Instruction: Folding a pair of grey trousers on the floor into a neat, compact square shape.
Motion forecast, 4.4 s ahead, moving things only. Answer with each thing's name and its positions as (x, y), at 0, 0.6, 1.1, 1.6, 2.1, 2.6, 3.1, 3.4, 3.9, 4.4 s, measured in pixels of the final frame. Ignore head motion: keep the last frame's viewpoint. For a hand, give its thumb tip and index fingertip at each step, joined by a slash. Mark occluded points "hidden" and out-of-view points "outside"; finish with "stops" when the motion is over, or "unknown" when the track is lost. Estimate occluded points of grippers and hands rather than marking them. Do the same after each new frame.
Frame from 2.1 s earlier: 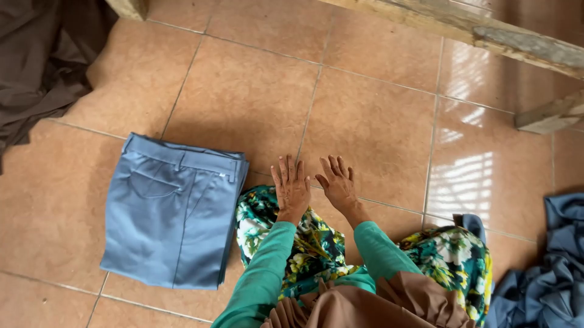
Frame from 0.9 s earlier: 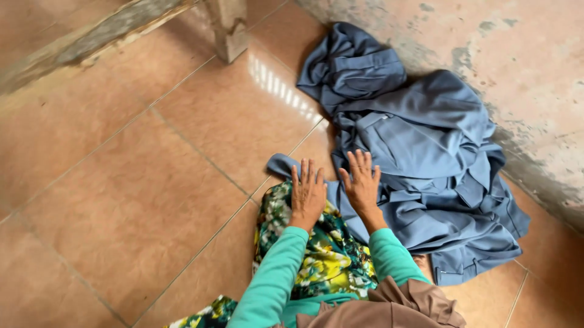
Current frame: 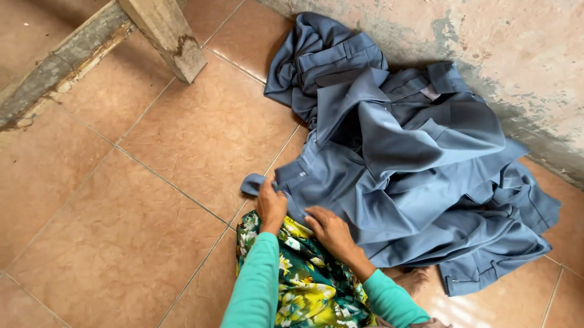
grey-blue trousers: (397, 169) (386, 173) (368, 174) (365, 174) (329, 167) (270, 179) (184, 244) (152, 287) (145, 319) outside
left hand: (280, 193)/(275, 178) (298, 168)/(292, 156) (230, 180)/(233, 176) (251, 187)/(217, 175) (191, 216)/(164, 223) (167, 280)/(157, 296) outside outside outside outside
right hand: (306, 220)/(306, 213) (365, 131)/(361, 131) (294, 192)/(284, 185) (273, 214)/(276, 210) (297, 194)/(300, 195) (231, 201)/(235, 201) (176, 298)/(176, 296) outside (187, 320)/(186, 319) outside

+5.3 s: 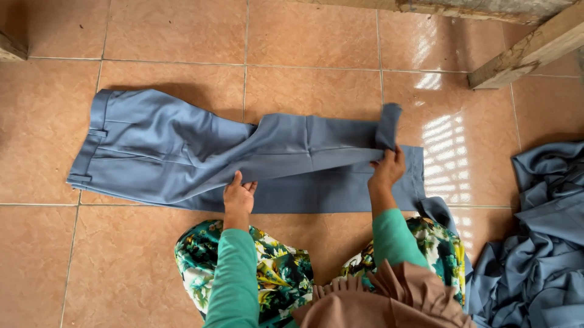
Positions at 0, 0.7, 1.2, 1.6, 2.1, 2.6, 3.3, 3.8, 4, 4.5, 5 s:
grey-blue trousers: (246, 159) (251, 163) (241, 161) (230, 158) (231, 158) (231, 152) (226, 144) (227, 142) (227, 142) (227, 142) (230, 149)
left hand: (234, 173)/(236, 176) (238, 193)/(232, 201) (229, 196)/(219, 203) (207, 187)/(201, 192) (211, 183)/(201, 189) (310, 175)/(312, 159) (320, 147)/(321, 131) (313, 150)/(310, 132) (307, 158)/(304, 141) (315, 172)/(313, 154) (294, 172)/(285, 155)
right hand: (388, 152)/(394, 144) (403, 197)/(419, 203) (390, 200)/(410, 206) (388, 202)/(391, 206) (394, 202)/(409, 205) (326, 172)/(331, 154) (328, 147)/(331, 130) (334, 150)/(341, 132) (335, 159)/(343, 141) (328, 169)/(333, 152) (385, 179)/(399, 165)

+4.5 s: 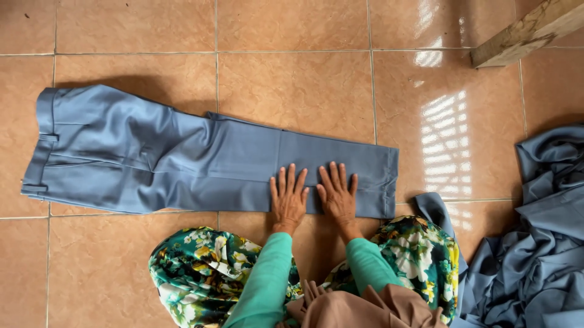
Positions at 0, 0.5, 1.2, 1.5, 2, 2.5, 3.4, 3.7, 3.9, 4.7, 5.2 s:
grey-blue trousers: (208, 162) (210, 169) (224, 172) (250, 190) (260, 197) (237, 180) (239, 183) (246, 186) (245, 186) (248, 179) (249, 177)
left hand: (306, 188)/(303, 168) (281, 190)/(272, 172) (290, 186)/(285, 176) (328, 202)/(323, 191) (374, 224)/(372, 213) (252, 191)/(264, 187) (257, 200)/(249, 195) (261, 208)/(248, 195) (282, 191)/(279, 172) (291, 180)/(289, 160) (290, 179)/(288, 159)
right hand: (319, 185)/(324, 166) (382, 191)/(398, 177) (409, 189)/(407, 191) (459, 211)/(447, 196) (413, 195)/(409, 172) (284, 197)/(290, 181) (342, 188)/(352, 169) (348, 184)/(353, 165) (334, 182)/(337, 162) (295, 172)/(298, 152) (316, 154)/(325, 133)

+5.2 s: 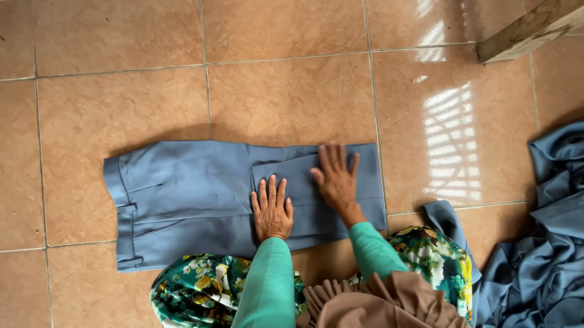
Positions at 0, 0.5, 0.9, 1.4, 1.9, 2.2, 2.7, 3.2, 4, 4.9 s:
grey-blue trousers: (244, 199) (242, 201) (241, 202) (244, 200) (254, 188) (272, 194) (335, 213) (303, 225) (302, 209) (308, 202)
left hand: (288, 199)/(284, 178) (287, 199)/(283, 179) (285, 201)/(281, 182) (287, 206)/(280, 187) (288, 225)/(276, 208) (301, 227)/(292, 213) (376, 238)/(372, 226) (247, 227)/(268, 216) (238, 230)/(234, 227) (291, 223)/(281, 203)
right hand: (314, 170)/(323, 148) (330, 177)/(340, 156) (338, 189)/(352, 169) (358, 187)/(375, 169) (375, 193)/(387, 186) (408, 200)/(409, 188) (452, 247)/(456, 217) (307, 242)/(308, 217) (339, 238)/(340, 219) (335, 223)/(340, 202)

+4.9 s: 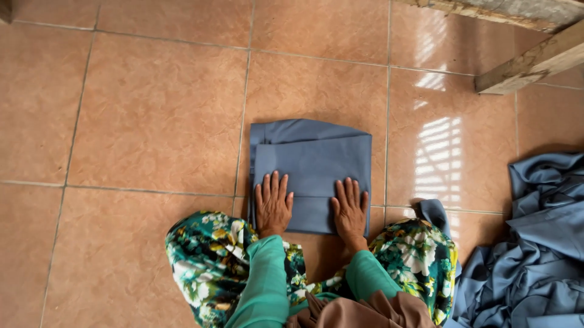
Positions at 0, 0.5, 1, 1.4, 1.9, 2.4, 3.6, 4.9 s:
left hand: (292, 193)/(286, 174) (288, 194)/(281, 176) (289, 192)/(282, 174) (287, 191)/(281, 173) (287, 190)/(281, 172) (287, 191)/(280, 174) (290, 196)/(270, 196) (294, 198)/(309, 198)
right hand: (332, 199)/(338, 180) (288, 176)/(293, 157) (301, 167)/(309, 145) (340, 157)/(353, 142) (346, 187)/(362, 173) (347, 196)/(360, 180) (328, 243)/(345, 202) (349, 202)/(341, 205)

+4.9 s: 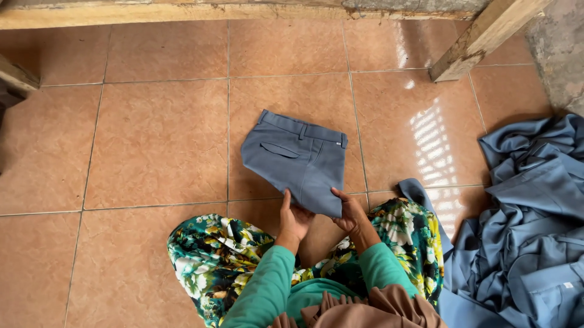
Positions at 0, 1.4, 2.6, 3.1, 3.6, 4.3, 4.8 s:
grey-blue trousers: (297, 161) (298, 166) (296, 174) (295, 182) (235, 174) (123, 284) (127, 288)
left hand: (280, 187)/(297, 191) (283, 185)/(280, 169) (304, 217)/(294, 226) (284, 215)/(266, 212) (202, 204)/(190, 196) outside outside
right hand: (332, 187)/(327, 192) (310, 192)/(318, 173) (325, 208)/(346, 195) (338, 171)/(341, 177) (282, 136)/(292, 135) (167, 224)/(160, 203) (174, 227)/(166, 214)

